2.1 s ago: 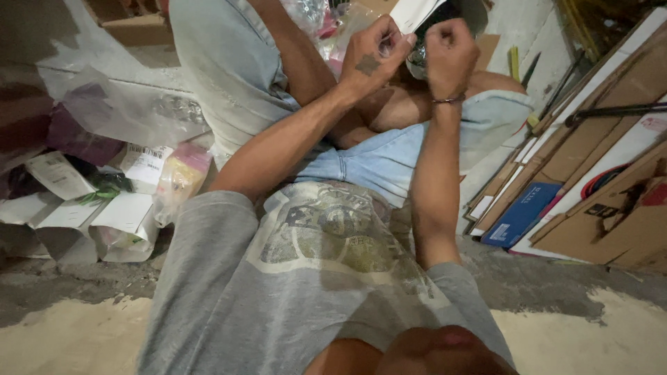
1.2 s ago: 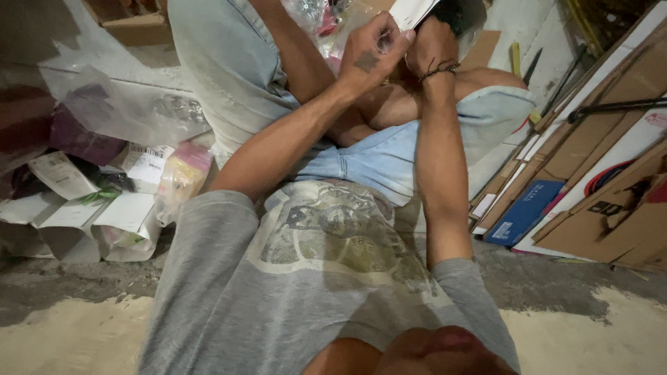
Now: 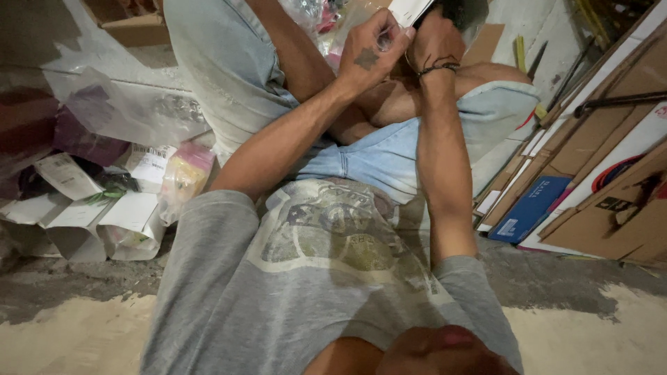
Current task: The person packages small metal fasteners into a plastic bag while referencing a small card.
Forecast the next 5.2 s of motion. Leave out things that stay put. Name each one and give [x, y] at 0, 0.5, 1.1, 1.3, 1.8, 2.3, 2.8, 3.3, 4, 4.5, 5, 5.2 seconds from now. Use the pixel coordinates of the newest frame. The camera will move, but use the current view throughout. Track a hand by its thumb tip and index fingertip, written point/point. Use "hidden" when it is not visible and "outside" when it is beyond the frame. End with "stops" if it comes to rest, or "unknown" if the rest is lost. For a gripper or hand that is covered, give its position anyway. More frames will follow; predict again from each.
small clear zip bag: [385, 40] [385, 39] [395, 52] [393, 52] [408, 74] [409, 74] [405, 69] [422, 68] [426, 83] [430, 79] [429, 82] [423, 83]
handful of small metal screws: hidden hidden [476, 66] [447, 86] hidden hidden hidden hidden hidden hidden hidden hidden
left hand: [410, 30]/[392, 42] [409, 32]/[392, 42] [423, 52]/[404, 53] [421, 51]/[403, 52] [428, 87]/[415, 75] [423, 93]/[411, 78] [431, 86]/[412, 76] [422, 83]/[431, 46] [420, 69]/[417, 71] [419, 67]/[419, 70] [422, 72]/[425, 70] [421, 72]/[421, 75]
right hand: [416, 31]/[426, 29] [408, 29]/[420, 31] [489, 61]/[467, 66] [462, 43]/[454, 66] [443, 73]/[432, 69] [419, 77]/[406, 75] [424, 74]/[415, 69] [440, 71]/[444, 67] [447, 80]/[451, 82] [457, 78]/[460, 84] [450, 81]/[453, 86] [447, 82]/[447, 82]

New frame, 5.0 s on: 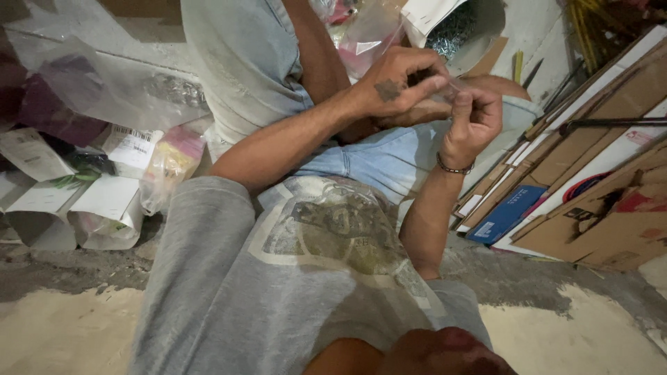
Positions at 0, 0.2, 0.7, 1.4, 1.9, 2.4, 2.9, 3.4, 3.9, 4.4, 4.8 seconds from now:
small clear zip bag: [446, 92] [439, 91] [424, 89] hidden hidden hidden hidden hidden hidden hidden hidden
small clear zip bag: hidden hidden hidden hidden hidden hidden [404, 84] [393, 113] [402, 102] [414, 98] [395, 91]
left hand: [445, 83]/[445, 80] [443, 83]/[441, 85] [436, 93]/[432, 90] [364, 27]/[357, 36] [324, 36]/[320, 38] [361, 37]/[358, 39] [397, 94]/[404, 96] [390, 114]/[380, 114] [393, 82]/[381, 87] [414, 112]/[407, 89] [396, 102]/[387, 93]
right hand: [465, 93]/[465, 97] [460, 92]/[459, 92] [449, 94]/[450, 99] [449, 69]/[446, 77] [384, 80]/[394, 76] [384, 73]/[394, 73] [393, 125]/[403, 124] [405, 105]/[404, 107] [429, 95]/[417, 108] [416, 94]/[413, 107] [390, 106]/[391, 118]

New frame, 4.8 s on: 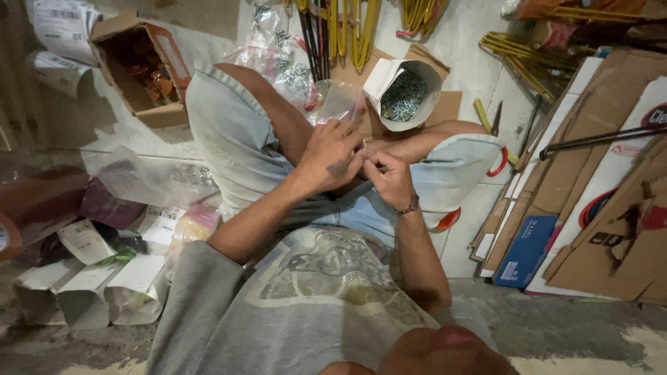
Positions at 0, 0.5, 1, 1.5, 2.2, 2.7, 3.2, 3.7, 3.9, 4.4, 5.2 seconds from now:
small clear zip bag: [366, 149] [376, 149] [386, 150] [370, 154] [369, 150] [366, 140] [367, 144] stops
handful of small metal screws: hidden hidden hidden hidden hidden hidden [420, 109] [422, 111] [423, 111] [421, 114] [411, 122]
left hand: [366, 157]/[357, 151] [376, 154]/[375, 149] [373, 160]/[375, 152] [367, 167]/[367, 145] [381, 156]/[367, 147] [379, 148]/[365, 142] [379, 150]/[367, 143] [380, 149]/[366, 143] [379, 149]/[365, 143] [376, 150]/[369, 132] [376, 149]/[365, 142]
right hand: [367, 162]/[370, 171] [380, 159]/[383, 162] [385, 155]/[390, 141] [389, 138]/[396, 126] [393, 101]/[399, 98] [401, 92]/[402, 90] [428, 97]/[421, 102] [427, 89]/[420, 93] [436, 89]/[420, 96] [417, 120]/[424, 98] [416, 120]/[414, 102]

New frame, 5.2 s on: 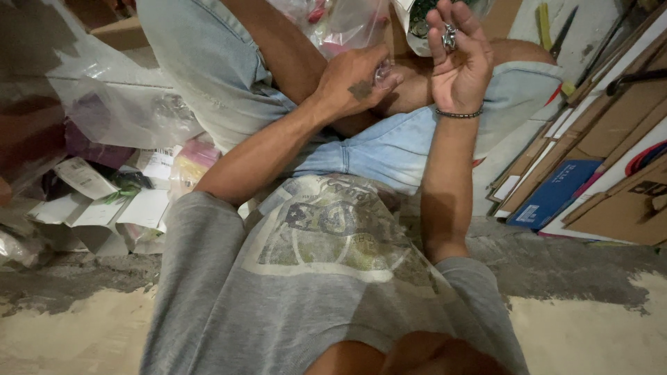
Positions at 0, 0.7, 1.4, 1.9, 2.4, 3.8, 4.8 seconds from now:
left hand: [399, 78]/[385, 67] [399, 78]/[383, 70] [399, 80]/[382, 71] [399, 80]/[384, 71] [398, 78]/[383, 69] [399, 80]/[385, 70] [394, 95]/[380, 87]
right hand: [455, 36]/[457, 7] [459, 40]/[458, 3] [480, 31]/[456, 3] [478, 30]/[457, 2] [486, 25]/[462, 20] [525, 19]/[496, 47] [394, 96]/[377, 91]

